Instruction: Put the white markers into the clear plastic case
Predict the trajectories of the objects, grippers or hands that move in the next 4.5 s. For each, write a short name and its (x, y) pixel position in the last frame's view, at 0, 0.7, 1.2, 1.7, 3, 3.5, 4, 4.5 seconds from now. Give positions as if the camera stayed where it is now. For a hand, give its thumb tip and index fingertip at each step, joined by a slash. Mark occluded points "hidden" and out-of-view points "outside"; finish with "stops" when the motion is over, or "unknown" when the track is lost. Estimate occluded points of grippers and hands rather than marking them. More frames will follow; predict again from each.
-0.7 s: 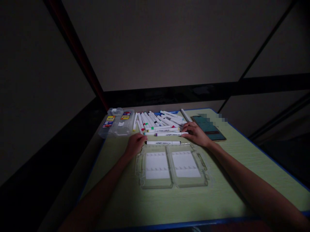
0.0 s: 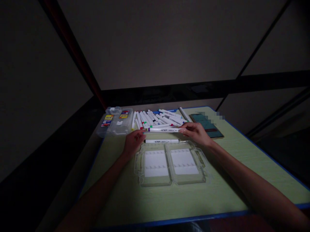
white marker with purple ends: (164, 130) (165, 143) (163, 140) (156, 144) (148, 156) stops
left hand: (145, 135)/(145, 132) (153, 143)/(154, 146) (148, 140)/(151, 139) (143, 132)/(138, 133) (144, 136)/(147, 136) (147, 140)/(148, 138) stops
right hand: (180, 130)/(180, 132) (180, 132)/(179, 133) (178, 142)/(175, 140) (171, 159)/(163, 154) (153, 184)/(150, 178) (148, 185)/(148, 182) (150, 187)/(150, 184) (150, 186)/(149, 182)

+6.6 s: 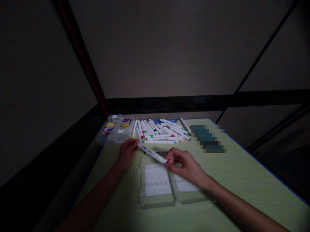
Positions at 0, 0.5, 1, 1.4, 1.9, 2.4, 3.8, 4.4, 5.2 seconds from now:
white marker with purple ends: (152, 153) (160, 142) (161, 142) (162, 143) (161, 144) (160, 146) stops
white marker with green band: (160, 136) (160, 136) (160, 136) (160, 136) (160, 136) (160, 136) (161, 139) (158, 145) (160, 149)
left hand: (140, 142)/(137, 142) (143, 145)/(143, 143) (145, 147)/(146, 146) (144, 148)/(146, 147) (144, 148)/(145, 148) (143, 149)/(144, 150) (144, 149)/(145, 151) (144, 147)/(144, 141) (147, 150)/(147, 148)
right hand: (164, 166)/(167, 163) (176, 143)/(175, 143) (178, 145)/(177, 146) (179, 145)/(176, 144) (180, 142)/(179, 145) (165, 134)/(165, 133) (169, 140)/(169, 140) (167, 148)/(168, 149) (174, 154)/(172, 154)

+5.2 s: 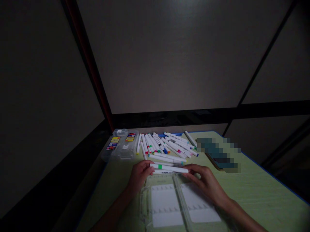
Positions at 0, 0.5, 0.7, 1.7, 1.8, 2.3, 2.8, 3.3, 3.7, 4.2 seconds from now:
white marker with green band: (169, 168) (170, 168) (169, 169) (167, 169) (166, 170) (161, 190) (159, 195) (158, 198) stops
left hand: (154, 167)/(153, 165) (153, 165)/(151, 175) (153, 164)/(151, 173) (150, 162)/(152, 160) (150, 162)/(152, 159) (154, 167)/(155, 165) (155, 169)/(156, 169) (157, 174)/(155, 175) stops
right hand: (184, 173)/(181, 172) (185, 171)/(181, 170) (184, 172)/(182, 173) (182, 178)/(178, 176) (182, 180)/(178, 174) (172, 226)/(164, 220) (165, 230)/(164, 230) outside outside outside/(158, 230)

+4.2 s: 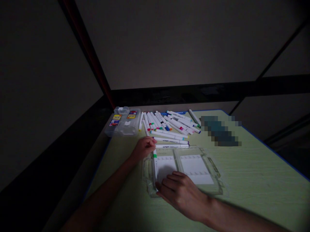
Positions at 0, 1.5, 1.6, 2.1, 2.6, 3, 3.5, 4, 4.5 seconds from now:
right hand: (158, 192)/(157, 188) (156, 205)/(155, 193) (156, 206)/(154, 192) (157, 204)/(154, 191) (158, 203)/(154, 191) (158, 202)/(155, 192) stops

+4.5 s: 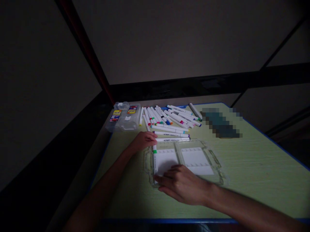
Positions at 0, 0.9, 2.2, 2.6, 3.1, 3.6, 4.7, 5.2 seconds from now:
left hand: (157, 143)/(156, 144) (157, 145)/(156, 145) (157, 147)/(156, 145) (156, 146)/(156, 144) (156, 146)/(156, 144) (156, 140)/(158, 142) (157, 140)/(162, 139) (156, 136)/(160, 139)
right hand: (160, 189)/(155, 181) (162, 191)/(156, 184) (160, 191)/(157, 187) (160, 190)/(157, 186) (160, 189)/(156, 185) (161, 187)/(156, 184) (160, 188)/(157, 184) (174, 145)/(171, 145)

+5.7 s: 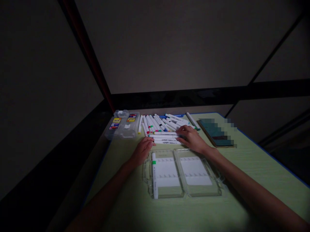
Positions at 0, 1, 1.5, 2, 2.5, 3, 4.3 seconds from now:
white marker with yellow ends: (167, 133) (169, 135) (173, 131) (177, 133) (172, 140) (168, 143) (158, 169)
left hand: (153, 142)/(156, 146) (156, 147)/(159, 148) (157, 150)/(160, 146) (152, 142)/(153, 140) (151, 140)/(152, 136) (149, 138)/(150, 133) (157, 146)/(156, 148)
right hand: (178, 138)/(176, 133) (175, 141)/(175, 140) (179, 137)/(176, 134) (185, 138)/(178, 131) (180, 146)/(173, 138) (185, 152)/(174, 142) (160, 201)/(154, 188)

